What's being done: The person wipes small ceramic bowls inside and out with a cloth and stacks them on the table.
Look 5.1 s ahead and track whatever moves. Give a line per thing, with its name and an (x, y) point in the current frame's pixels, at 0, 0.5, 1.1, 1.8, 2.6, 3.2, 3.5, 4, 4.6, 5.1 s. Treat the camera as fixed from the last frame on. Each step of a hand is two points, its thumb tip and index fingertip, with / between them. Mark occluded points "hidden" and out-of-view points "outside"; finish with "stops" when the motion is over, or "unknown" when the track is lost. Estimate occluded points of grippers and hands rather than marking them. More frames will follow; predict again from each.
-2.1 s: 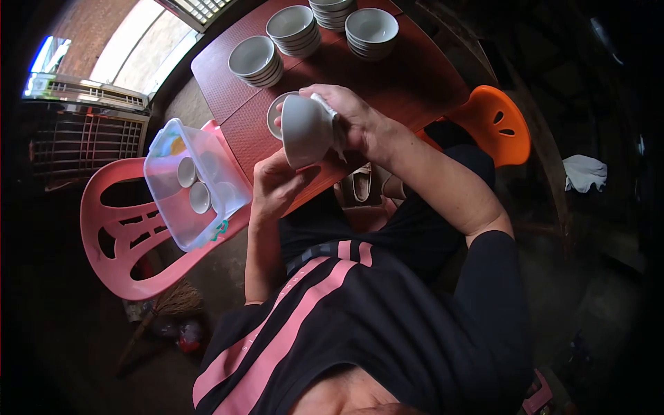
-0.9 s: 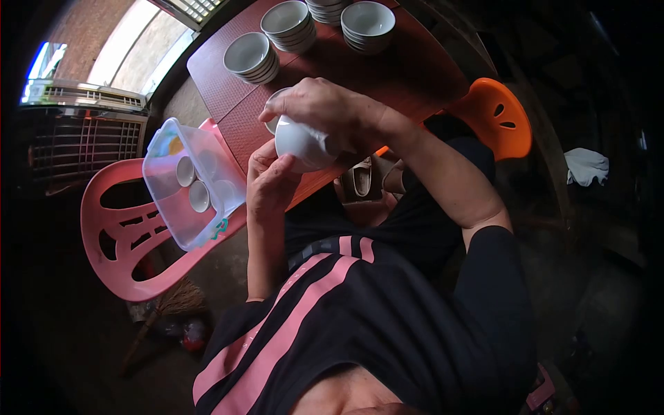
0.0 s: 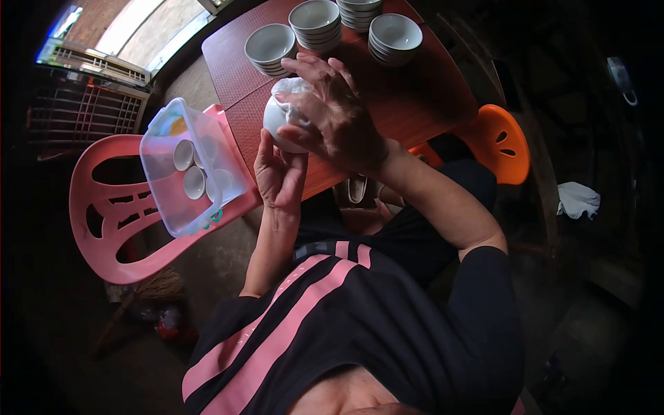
small white ceramic bowl: (289, 122) (272, 121) (308, 134) (309, 136) (298, 126) (305, 115) (323, 132) (322, 141) (322, 121) (300, 104)
white wiping cloth: (294, 99) (289, 102) (306, 110) (322, 118) (328, 119) (341, 115) (340, 123) (348, 128) (356, 121) (316, 101)
left hand: (259, 135)/(278, 116) (239, 138)/(259, 117) (305, 150)/(315, 135) (282, 154)/(292, 130) (259, 140)/(272, 121) (265, 139)/(279, 111) (306, 145)/(311, 122) (275, 138)/(301, 120) (270, 117)/(294, 103) (258, 108)/(300, 88)
right hand: (286, 124)/(289, 95) (289, 122)/(283, 100) (293, 128)/(293, 119) (303, 94)/(306, 110) (317, 76)/(307, 109) (335, 67)/(313, 96) (307, 95)/(316, 110) (313, 87)/(312, 117) (335, 69)/(326, 90) (314, 98)/(316, 104)

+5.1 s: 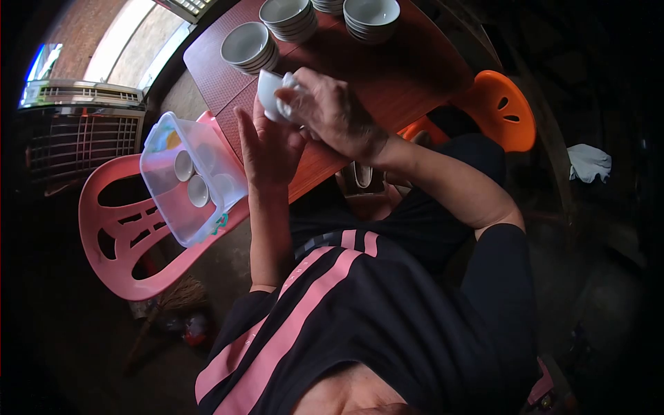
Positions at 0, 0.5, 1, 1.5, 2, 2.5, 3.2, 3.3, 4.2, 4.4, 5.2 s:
small white ceramic bowl: (278, 99) (272, 116) (258, 126) (275, 129) (273, 129) (264, 128) (262, 124) (262, 109) (263, 110) (268, 114) (284, 128)
white wiping cloth: (288, 93) (264, 126) (265, 150) (265, 153) (266, 155) (266, 158) hidden hidden hidden (271, 143) hidden
left hand: (235, 111)/(276, 83) (232, 130)/(264, 98) (245, 133)/(245, 102) (240, 124)/(265, 101) (233, 126)/(262, 104) (224, 130)/(255, 104) (225, 114)/(253, 97) (231, 115)/(245, 88) (233, 122)/(262, 100) (246, 117)/(253, 90) (243, 114)/(277, 103)
right hand: (283, 91)/(291, 96) (269, 125)/(268, 118) (278, 153)/(264, 147) (297, 137)/(293, 130) (289, 137)/(277, 130) (284, 156)/(267, 147) (289, 152)/(277, 142) (281, 147)/(273, 134) (276, 155)/(262, 140) (274, 156)/(261, 145) (280, 148)/(274, 142)

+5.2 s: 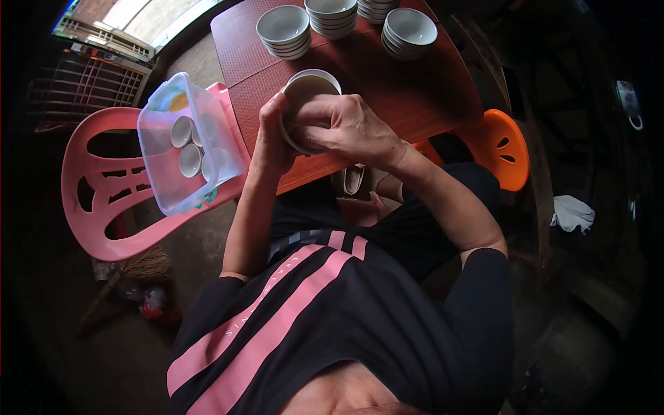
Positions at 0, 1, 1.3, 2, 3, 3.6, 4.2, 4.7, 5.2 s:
small white ceramic bowl: (309, 114) (314, 123) (297, 107) (303, 106) (302, 119) (307, 94) (299, 105) (320, 117) (304, 101)
white wiping cloth: hidden (291, 100) (335, 108) (330, 108) (332, 104) (328, 122) (355, 83) (307, 109) (338, 91)
left hand: (275, 89)/(307, 89) (282, 99)/(308, 100) (267, 106)/(290, 78) (264, 92)/(301, 82) (302, 134)/(298, 80) (281, 106)/(286, 70) (263, 117)/(286, 93) (329, 142)/(334, 130) (305, 133)/(304, 102)
right hand: (305, 131)/(300, 125) (323, 107)/(305, 89) (324, 104)/(329, 102) (327, 95)/(335, 77) (323, 114)/(321, 104) (336, 111)/(329, 93) (360, 88)/(354, 55) (302, 101)/(306, 91) (338, 66)/(312, 64)

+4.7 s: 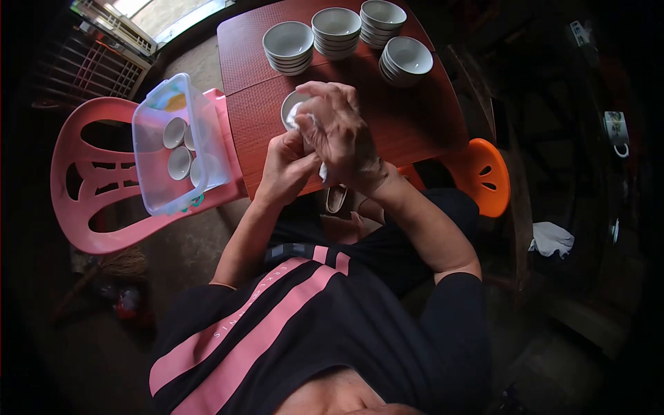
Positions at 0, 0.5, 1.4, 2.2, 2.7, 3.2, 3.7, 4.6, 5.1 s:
small white ceramic bowl: (314, 135) (303, 118) (307, 106) stops
small white ceramic bowl: (202, 172) (202, 172) (202, 172) (202, 172) (198, 171) (200, 174) (171, 159) (322, 125) (325, 129)
white wiping cloth: (305, 127) (335, 113) (412, 74) (394, 96) (374, 102) (333, 105) (329, 110) (333, 119) (314, 101)
left hand: (321, 160)/(326, 148) (301, 149)/(303, 120) (302, 129)/(319, 116) (302, 132)/(299, 98) (199, 160)/(196, 163) (209, 164)/(206, 167) (168, 160)/(170, 158) (315, 154)/(323, 136) (316, 163)/(323, 143)
right hand: (301, 119)/(306, 109) (339, 89)/(314, 84) (424, 70)/(407, 57) (406, 72)/(382, 70) (374, 69)/(364, 72) (346, 89)/(339, 75) (338, 85)/(325, 82) (319, 80)/(297, 92) (317, 83)/(295, 98)

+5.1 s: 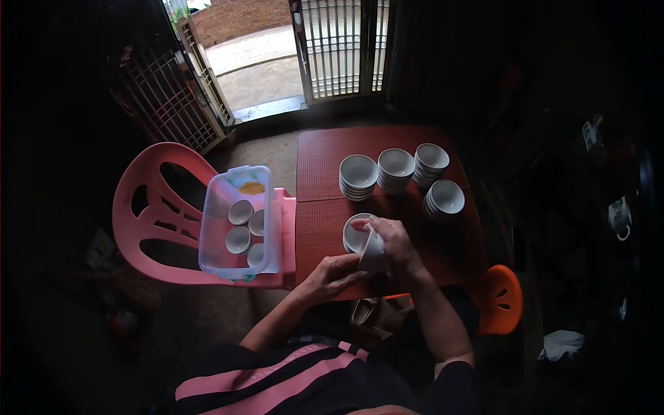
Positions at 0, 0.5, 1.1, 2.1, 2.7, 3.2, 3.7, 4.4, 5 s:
small white ceramic bowl: (373, 251) (379, 251) (360, 252) (371, 249) (363, 264) (368, 263) (374, 263) (372, 256) (371, 251)
white wiping cloth: (370, 229) (374, 231) (357, 245) (392, 261) hidden hidden (389, 264) stops
left hand: (364, 274)/(371, 261) (365, 277)/(373, 263) (353, 261)/(363, 248) (360, 282)/(367, 268) (350, 274)/(357, 260) (357, 285)/(361, 276) (363, 275)/(372, 260) (357, 273)/(364, 263) (354, 280)/(362, 266)
right hand: (375, 217)/(357, 224) (377, 219)/(357, 226) (354, 250)/(351, 227) (376, 221)/(354, 226) (346, 252)/(342, 233) (347, 261)/(347, 255) (372, 224)/(359, 236) (352, 250)/(352, 236) (373, 220)/(356, 224)

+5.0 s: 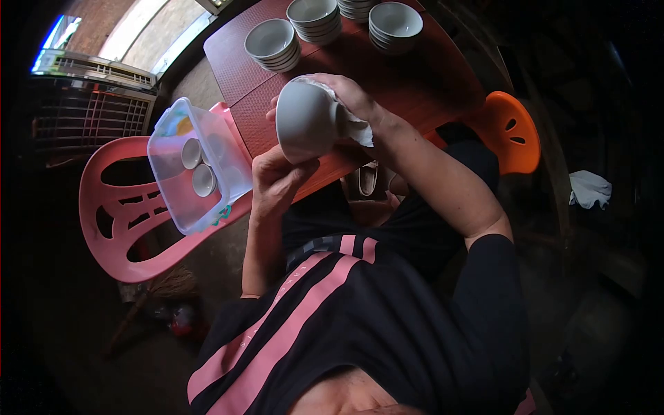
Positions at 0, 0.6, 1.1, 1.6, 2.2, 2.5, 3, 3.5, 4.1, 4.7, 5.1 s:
small white ceramic bowl: (308, 121) (309, 127) (315, 137) (312, 144) (315, 131) (302, 123) (282, 111) (284, 116) (269, 115) (257, 120) (305, 129)
white wiping cloth: (351, 120) (331, 126) (321, 125) (346, 139) (354, 124) (342, 103) (313, 141) (291, 122) (288, 68) (262, 108) (316, 52)
left hand: (301, 169)/(304, 146) (300, 151)/(309, 127) (310, 158)/(314, 150) (306, 168)/(317, 150) (305, 174)/(312, 151) (295, 168)/(306, 157) (252, 135)/(271, 109) (274, 138)/(285, 117) (230, 139)/(249, 109) (231, 135)/(245, 110) (293, 146)/(304, 124)
right hand: (300, 81)/(280, 97) (288, 92)/(277, 98) (285, 114)/(284, 113) (285, 95)/(275, 110) (296, 85)/(281, 98) (281, 159)/(276, 146) (296, 91)/(282, 68) (268, 108)/(272, 72) (287, 66)/(286, 41) (280, 120)/(257, 106) (338, 19)/outside

